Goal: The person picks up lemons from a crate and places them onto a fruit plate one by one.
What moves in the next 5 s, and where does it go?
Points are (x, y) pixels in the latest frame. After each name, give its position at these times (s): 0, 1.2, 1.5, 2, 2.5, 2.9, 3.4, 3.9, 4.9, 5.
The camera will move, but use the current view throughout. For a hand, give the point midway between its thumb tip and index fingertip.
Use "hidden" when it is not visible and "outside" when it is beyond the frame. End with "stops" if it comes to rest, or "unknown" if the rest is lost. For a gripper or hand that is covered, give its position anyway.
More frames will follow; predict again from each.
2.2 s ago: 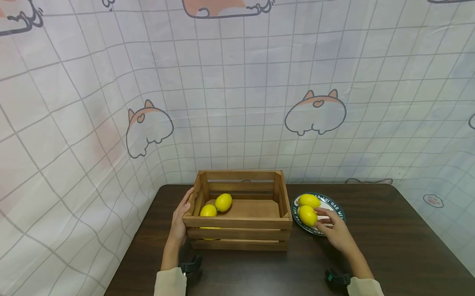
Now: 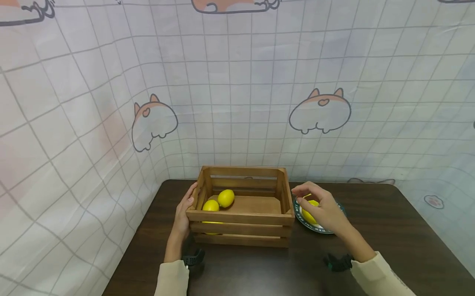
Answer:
right hand: (292, 194) (234, 195) (231, 195) (225, 199) (216, 205) (213, 207) (211, 208) (211, 216) stops

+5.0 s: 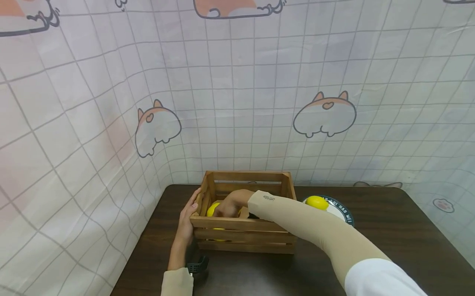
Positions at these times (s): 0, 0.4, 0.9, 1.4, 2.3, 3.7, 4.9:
yellow lemon: (219, 225) (220, 225) (219, 224) (220, 218) (227, 205) (247, 187) (279, 188)
right hand: (218, 223) (220, 226) (217, 226) (220, 219) (224, 206) (243, 187) (274, 185)

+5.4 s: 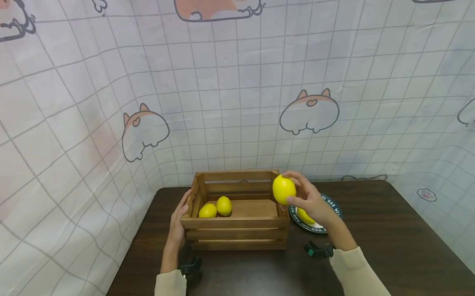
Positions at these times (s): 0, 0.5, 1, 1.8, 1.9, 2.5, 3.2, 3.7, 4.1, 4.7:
yellow lemon: (284, 190) (303, 195) (307, 201) (318, 204) (320, 204) (327, 208) (328, 214) stops
right hand: (281, 186) (299, 190) (304, 196) (314, 197) (315, 197) (322, 200) (320, 207) stops

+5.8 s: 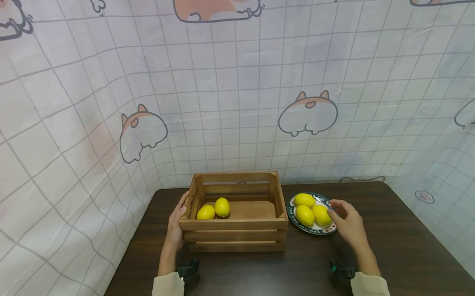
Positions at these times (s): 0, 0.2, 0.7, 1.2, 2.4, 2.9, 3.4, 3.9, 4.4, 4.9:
right hand: (325, 203) (320, 200) (306, 200) (295, 200) (249, 214) (233, 213) (223, 205) (218, 196) (215, 190) (220, 190)

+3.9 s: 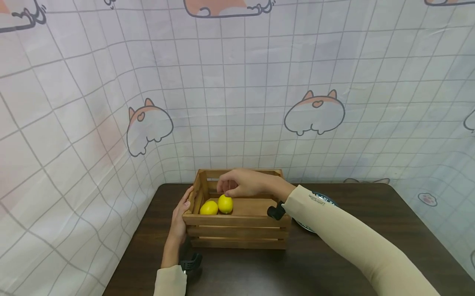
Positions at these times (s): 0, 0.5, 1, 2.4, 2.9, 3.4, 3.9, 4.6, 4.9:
right hand: (222, 192) (219, 186) (224, 187) (214, 202) (208, 206) (209, 208) (211, 211) (208, 207) (209, 201)

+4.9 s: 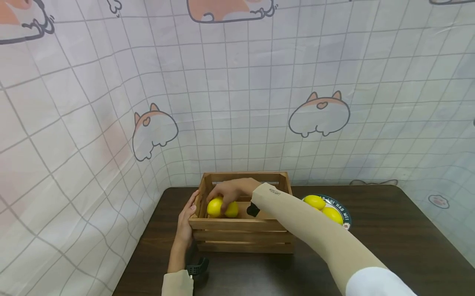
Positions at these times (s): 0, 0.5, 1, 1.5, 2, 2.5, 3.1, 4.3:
yellow lemon: (216, 207) (223, 199) (233, 191) (244, 187) (258, 187) (268, 187) (281, 189) (314, 201)
right hand: (214, 205) (220, 199) (230, 191) (240, 187) (253, 186) (264, 185) (276, 187) (310, 197)

